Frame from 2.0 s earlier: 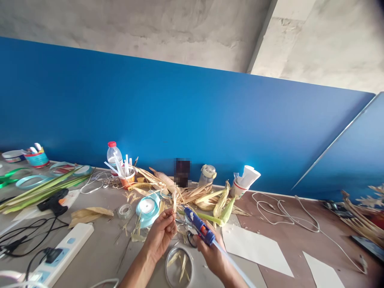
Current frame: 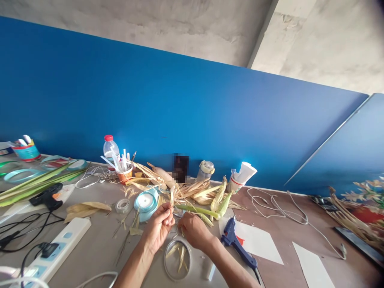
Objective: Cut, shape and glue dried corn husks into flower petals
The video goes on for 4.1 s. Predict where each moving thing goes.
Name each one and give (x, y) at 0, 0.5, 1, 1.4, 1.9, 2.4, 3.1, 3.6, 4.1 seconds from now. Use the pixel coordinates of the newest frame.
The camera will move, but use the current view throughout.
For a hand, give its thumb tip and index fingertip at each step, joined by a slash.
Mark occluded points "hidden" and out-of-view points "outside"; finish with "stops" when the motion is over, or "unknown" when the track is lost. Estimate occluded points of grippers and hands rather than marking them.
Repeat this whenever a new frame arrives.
right hand: (184, 226)/(181, 231) (186, 221)/(184, 226) (183, 220)/(183, 225) (187, 177)/(183, 169) (176, 172)/(190, 168) (174, 167)/(186, 168) (182, 181)/(180, 179) (188, 179)/(183, 170) (189, 174)/(183, 163)

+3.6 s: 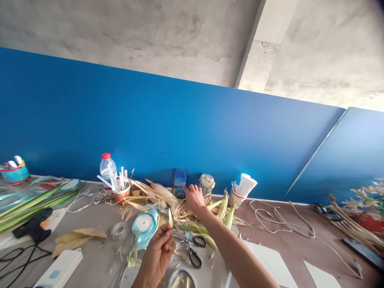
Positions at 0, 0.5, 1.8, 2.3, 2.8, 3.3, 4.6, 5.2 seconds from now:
right hand: (189, 195)/(183, 186) (189, 190)/(183, 179) (184, 200)/(179, 196) (184, 197)/(177, 190) (182, 200)/(178, 196) (183, 192)/(177, 186) (196, 227)/(189, 228) (203, 242)/(199, 247)

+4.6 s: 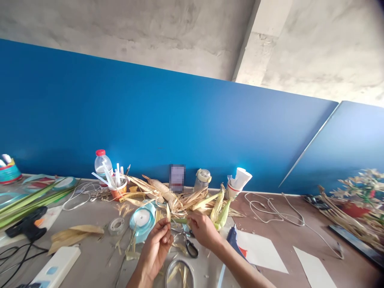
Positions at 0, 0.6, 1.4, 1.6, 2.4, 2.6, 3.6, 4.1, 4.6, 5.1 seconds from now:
narrow corn husk petal: (168, 214) (172, 216) stops
small cut corn husk piece: hidden (186, 281) (186, 281) (186, 281) (186, 281) (186, 281) (186, 282) (185, 259) (190, 218) (184, 260)
left hand: (169, 225)/(168, 222) (173, 229)/(172, 223) stops
right hand: (193, 220)/(186, 221) (200, 233)/(196, 239) (195, 240)/(192, 247) (189, 244)/(187, 251) (190, 236)/(186, 236) (184, 244)/(184, 246) (188, 272)/(182, 274) (194, 261)/(190, 264) (187, 224)/(190, 230) (192, 263)/(189, 268)

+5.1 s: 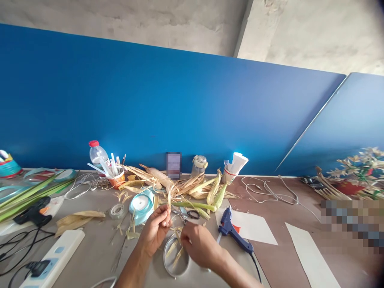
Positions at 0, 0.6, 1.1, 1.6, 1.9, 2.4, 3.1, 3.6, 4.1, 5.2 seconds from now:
narrow corn husk petal: (169, 201) (170, 201) (170, 201) (172, 203) (172, 203) (172, 202) (181, 208) (182, 209) (180, 208) (181, 212)
small cut corn husk piece: (179, 238) (177, 263) stops
left hand: (169, 212)/(169, 208) (169, 213)/(169, 209) (170, 212)/(169, 207) (171, 214)/(171, 210) (171, 214)/(171, 209) (171, 213)/(171, 210) (178, 220)/(177, 216) (179, 220)/(180, 217) (176, 221)/(177, 217) (178, 223)/(179, 221)
right hand: (186, 239)/(183, 244) (182, 226)/(181, 229) (184, 213)/(183, 217) (183, 202)/(184, 205) (186, 200)/(185, 198) (182, 205)/(183, 205) (186, 207)/(186, 208) (185, 208)/(183, 205) (183, 209)/(183, 200) (181, 211)/(180, 223)

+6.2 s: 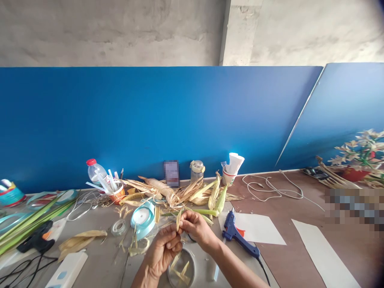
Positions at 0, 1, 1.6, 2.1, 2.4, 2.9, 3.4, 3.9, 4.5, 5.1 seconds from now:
narrow corn husk petal: (178, 221) (179, 214) (178, 218) (177, 220) (177, 220) (176, 216) (176, 216) (177, 216) (177, 215) (172, 214)
left hand: (177, 232)/(178, 231) (178, 225)/(178, 221) (178, 228)/(179, 223) (177, 225)/(175, 228) (176, 224)/(174, 229) (177, 223)/(175, 227) (176, 223)/(174, 226) (177, 223)/(175, 226) (178, 224)/(177, 226) (173, 220)/(173, 223)

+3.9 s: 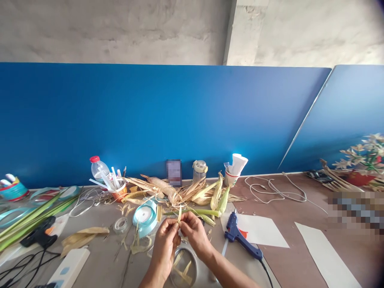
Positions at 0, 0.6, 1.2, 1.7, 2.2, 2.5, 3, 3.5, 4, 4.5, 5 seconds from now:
narrow corn husk petal: (179, 215) (180, 214) (175, 213) (168, 210) (166, 210) (165, 210) (166, 209) (165, 209) (167, 209) (172, 210) (172, 211)
left hand: (180, 223)/(178, 225) (181, 223)/(180, 225) (176, 219)/(176, 222) (167, 217)/(168, 221) unknown
right hand: (178, 221)/(180, 222) (179, 221)/(181, 221) (179, 220)/(180, 219) (187, 201)/(181, 199) (187, 184)/(181, 180) (185, 184)/(180, 179) (185, 184)/(180, 179) (184, 183)/(179, 179) (173, 220)/(169, 219) (173, 220)/(170, 221) (181, 216)/(173, 214)

